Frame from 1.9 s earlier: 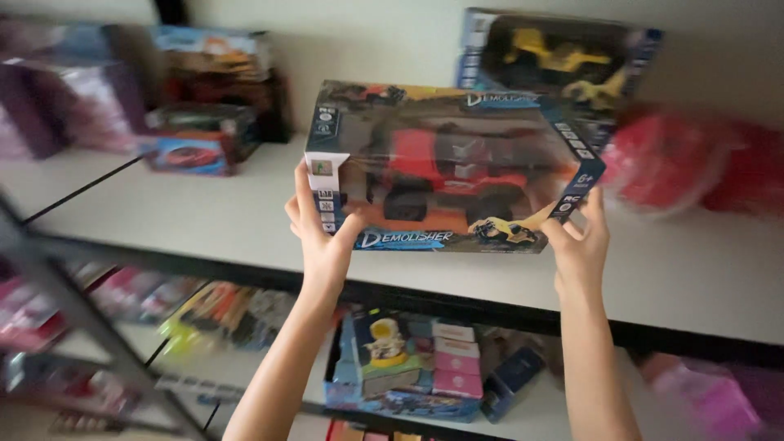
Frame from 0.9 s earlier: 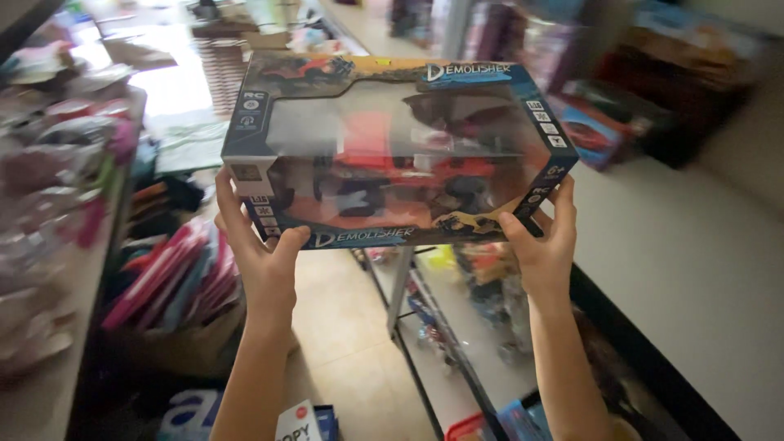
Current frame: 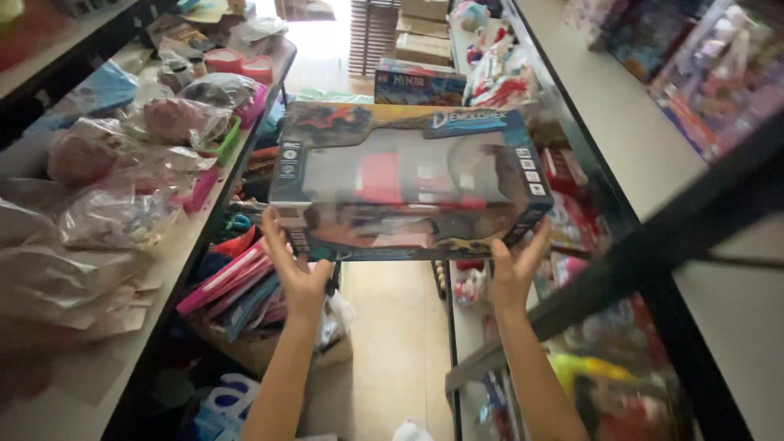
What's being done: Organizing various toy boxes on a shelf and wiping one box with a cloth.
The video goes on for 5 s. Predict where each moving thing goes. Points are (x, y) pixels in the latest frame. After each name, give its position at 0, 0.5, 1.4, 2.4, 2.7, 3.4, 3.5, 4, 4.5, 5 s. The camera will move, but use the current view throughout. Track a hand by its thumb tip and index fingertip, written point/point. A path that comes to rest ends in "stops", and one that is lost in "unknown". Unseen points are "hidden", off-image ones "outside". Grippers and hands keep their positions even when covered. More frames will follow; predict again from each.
red Demolisher toy truck box: (409, 184) (416, 135) (392, 28) (362, 34) (360, 55) (365, 99) stops
left hand: (326, 268)/(272, 214) (348, 200)/(301, 152) (350, 66)/(314, 30) (334, 51)/(312, 35) (333, 69)/(314, 59) (335, 106)/(327, 107) (335, 106)/(327, 109) (339, 101)/(331, 108) (375, 54)/(374, 55) (454, 29)/(463, 28)
right hand: (497, 250)/(543, 226) (496, 186)/(530, 163) (456, 53)/(471, 38) (409, 48)/(418, 45) (404, 68)/(411, 67) (403, 103)/(406, 109) (404, 106)/(405, 111) (397, 108)/(405, 111) (410, 62)/(413, 67) (477, 39)/(489, 44)

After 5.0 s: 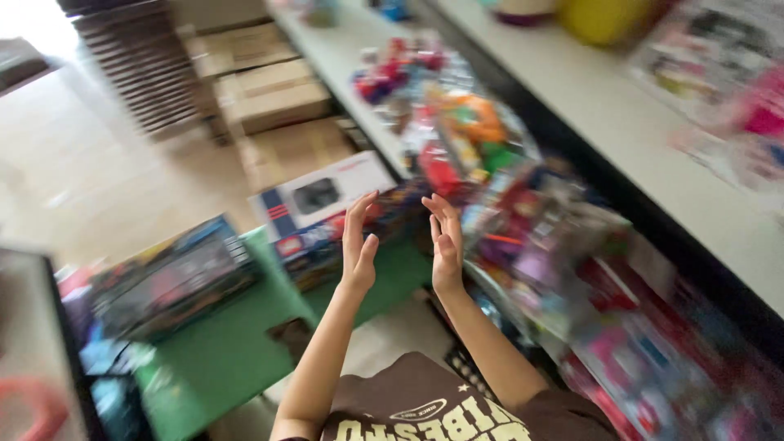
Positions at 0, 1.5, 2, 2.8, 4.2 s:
left hand: (375, 234)/(372, 191) outside outside unknown
right hand: (444, 236)/(438, 195) outside unknown

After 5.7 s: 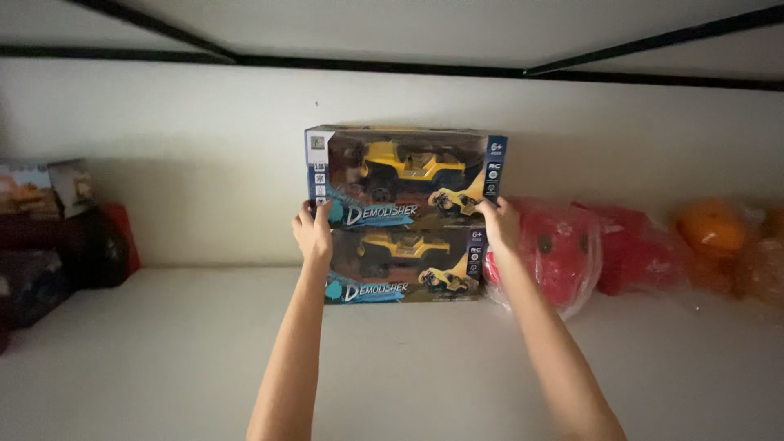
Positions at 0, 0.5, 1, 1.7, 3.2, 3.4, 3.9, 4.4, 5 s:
yellow Demolisher toy jeep box: (407, 178) (411, 183) (388, 204) outside hidden hidden hidden hidden hidden
left hand: (327, 204)/(310, 200) (313, 201)/(292, 197) (249, 243)/(218, 216) unknown
right hand: (478, 202)/(481, 199) (492, 195)/(504, 200) (490, 233)/(501, 221) (165, 345)/(180, 307) unknown

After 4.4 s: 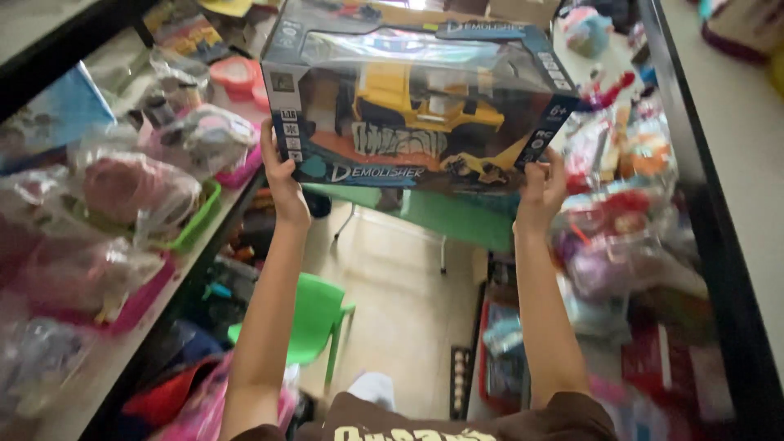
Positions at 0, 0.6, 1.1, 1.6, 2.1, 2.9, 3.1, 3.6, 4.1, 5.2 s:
yellow Demolisher toy jeep box: (414, 98) (414, 54) (407, 60) (399, 76) (409, 111) (408, 94) (408, 94) hidden hidden hidden
left hand: (292, 161)/(270, 116) (316, 87)/(307, 61) (325, 74)/(326, 65) (330, 75)/(342, 77) (328, 110)/(346, 109) (382, 43)/(381, 44) (437, 35)/(445, 37) (621, 68)/(664, 78) (741, 222)/outside unknown
right hand: (533, 165)/(543, 146) (485, 109)/(500, 99) (481, 100)/(479, 97) (454, 109)/(455, 113) (460, 149)/(469, 153) (466, 80)/(484, 80) (496, 76)/(516, 82) (660, 120)/(705, 142) (718, 304)/outside unknown

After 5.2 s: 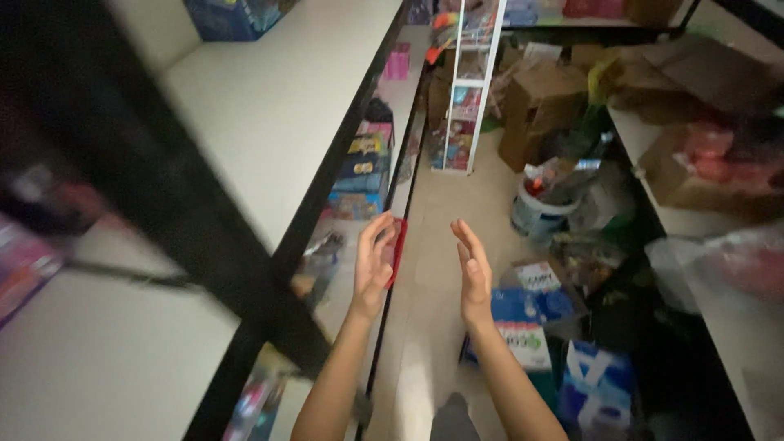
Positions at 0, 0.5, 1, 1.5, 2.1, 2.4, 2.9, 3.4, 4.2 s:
yellow Demolisher toy jeep box: (239, 15) (239, 15) (239, 15) (239, 15) (239, 15) (257, 39) (261, 51) (263, 60) (304, 35)
left hand: (389, 268)/(382, 215) (409, 118)/(397, 94) (406, 52)/(391, 36) (391, 24)/(372, 10) (331, 28)/(310, 22) (294, 49)/(268, 49) (279, 46)/(256, 55) (281, 52)/(260, 57) (337, 15)/(314, 21)
right hand: (471, 261)/(462, 223) (464, 122)/(453, 108) (425, 35)/(409, 27) outside (329, 8)/outside (308, 9)/(306, 3) (308, 4)/(309, 4) outside/(319, 3) outside

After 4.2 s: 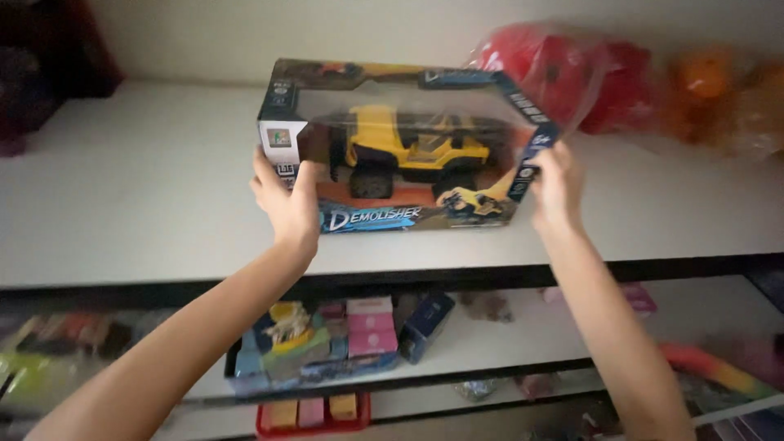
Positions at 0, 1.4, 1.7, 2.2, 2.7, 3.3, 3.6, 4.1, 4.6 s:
right hand: (537, 149)/(535, 140) outside unknown

